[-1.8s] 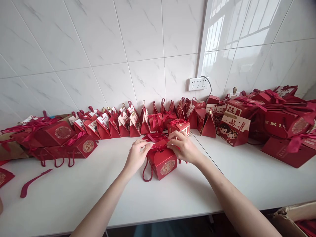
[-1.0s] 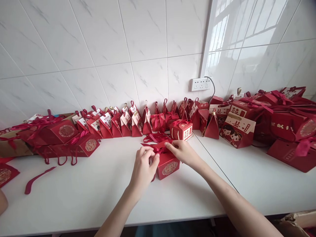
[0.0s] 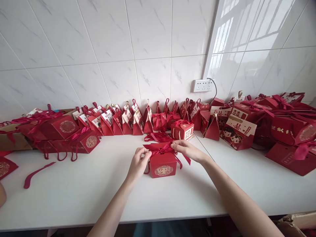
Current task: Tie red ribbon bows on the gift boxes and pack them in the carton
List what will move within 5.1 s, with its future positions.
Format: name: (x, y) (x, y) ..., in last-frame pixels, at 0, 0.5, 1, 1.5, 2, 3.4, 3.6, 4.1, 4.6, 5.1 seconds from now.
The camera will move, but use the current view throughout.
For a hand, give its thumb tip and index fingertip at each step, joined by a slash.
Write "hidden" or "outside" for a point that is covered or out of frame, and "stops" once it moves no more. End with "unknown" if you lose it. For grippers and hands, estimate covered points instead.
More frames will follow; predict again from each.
red gift box with gold emblem and ribbon: (162, 161) (162, 162) (163, 162) (163, 163) (163, 163) (163, 162) (162, 158) (163, 165) (164, 180) (167, 184)
left hand: (149, 151)/(147, 159) (152, 149)/(149, 157) (151, 151)/(148, 160) (152, 154)/(151, 154) (155, 153)/(151, 158) (147, 148)/(151, 152) (149, 146)/(149, 149) (153, 141)/(150, 146) (159, 152)/(154, 159) (161, 153)/(158, 160)
right hand: (170, 145)/(177, 152) (168, 149)/(178, 152) (171, 149)/(180, 153) (171, 153)/(179, 156) (171, 153)/(180, 154) (172, 143)/(177, 153) (170, 143)/(176, 149) (167, 145)/(171, 149) (167, 155)/(170, 157) (175, 163)/(181, 165)

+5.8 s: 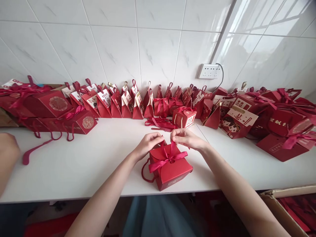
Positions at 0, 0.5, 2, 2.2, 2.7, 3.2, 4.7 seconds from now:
red gift box with gold emblem and ribbon: (169, 166) (171, 169) (165, 163) (162, 164) (165, 166) (167, 168) (167, 172)
left hand: (166, 138)/(163, 145) (167, 141)/(164, 148) (179, 186)/(183, 198) (180, 212)/(183, 221) (161, 150)/(161, 154) (163, 157)/(162, 160) (165, 159)/(162, 163)
right hand: (171, 141)/(174, 144) (165, 139)/(165, 137) (178, 179)/(178, 199) (175, 178)/(176, 191) (153, 181)/(152, 196) (155, 188)/(155, 205) (186, 174)/(183, 179)

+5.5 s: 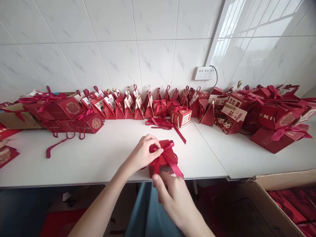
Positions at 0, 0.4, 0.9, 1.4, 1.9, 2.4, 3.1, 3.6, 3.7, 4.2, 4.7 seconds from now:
red gift box with gold emblem and ribbon: (163, 158) (162, 159) (161, 158) (160, 159) (159, 159) (161, 160) (163, 155) (181, 162) (184, 164) (286, 191) outside
left hand: (161, 149)/(160, 151) (162, 149)/(160, 151) (151, 145)/(150, 145) (150, 147)/(148, 152) (147, 149)/(144, 149) (149, 149)/(146, 151) (157, 153)/(156, 156) (182, 179)/(188, 181) (179, 176)/(183, 177) (191, 159)/(191, 158) (197, 167)/(196, 161)
right hand: (155, 176)/(158, 193) (147, 177)/(144, 197) (180, 148)/(178, 145) (168, 143)/(172, 149) (169, 145)/(175, 153) (175, 148)/(177, 156) (167, 169)/(175, 136) (181, 179)/(204, 144) (184, 180)/(207, 145) (280, 210)/outside unknown

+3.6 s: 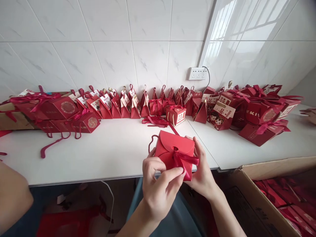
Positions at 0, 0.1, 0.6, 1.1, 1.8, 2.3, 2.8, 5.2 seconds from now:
red gift box with gold emblem and ribbon: (174, 154) (177, 155) (263, 174) outside outside outside outside hidden
left hand: (175, 168)/(180, 169) (172, 166)/(176, 166) (185, 153)/(185, 153) (191, 160)/(190, 156) (196, 161)/(191, 154) stops
right hand: (175, 170)/(195, 137) (178, 170)/(198, 138) (258, 191)/(312, 165) outside outside outside outside (148, 137)/(146, 139)

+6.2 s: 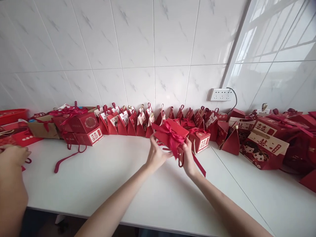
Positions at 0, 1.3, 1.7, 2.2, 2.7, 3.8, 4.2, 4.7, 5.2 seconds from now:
red gift box with gold emblem and ribbon: (170, 137) (169, 148) (168, 149) (169, 150) (170, 149) stops
left hand: (173, 151)/(158, 135) (163, 143)/(157, 135) (165, 145)/(161, 136) (166, 149)/(164, 140) (168, 149)/(162, 139) (166, 147)/(161, 139) (167, 148)/(162, 139) (172, 153)/(165, 140) (169, 150)/(164, 138)
right hand: (181, 143)/(180, 135) (179, 149)/(176, 149) (178, 151)/(177, 150) (178, 150)/(179, 154) (184, 148)/(184, 149) (162, 211)/(164, 228) (176, 206)/(178, 218) (170, 158)/(175, 166) (177, 156)/(180, 157)

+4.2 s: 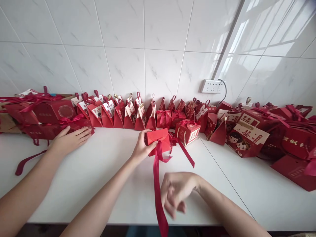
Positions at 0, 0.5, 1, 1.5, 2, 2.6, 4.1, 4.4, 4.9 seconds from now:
red gift box with gold emblem and ribbon: (159, 142) (161, 141) (161, 141) (162, 151) (161, 152) (162, 157) stops
left hand: (158, 140)/(152, 131) (162, 146)/(155, 132) (159, 143)/(154, 130) (152, 136)/(149, 138) (157, 143)/(155, 147) (154, 143)/(145, 152) (152, 151)/(148, 158) (151, 153)/(148, 157) (156, 158)/(158, 135)
right hand: (166, 203)/(167, 213) (160, 150)/(165, 158) (167, 149)/(170, 150) (174, 140)/(178, 145) (173, 142)/(182, 149) (175, 143)/(185, 148) (174, 152)/(177, 159) (175, 151)/(178, 159) (175, 144)/(178, 153)

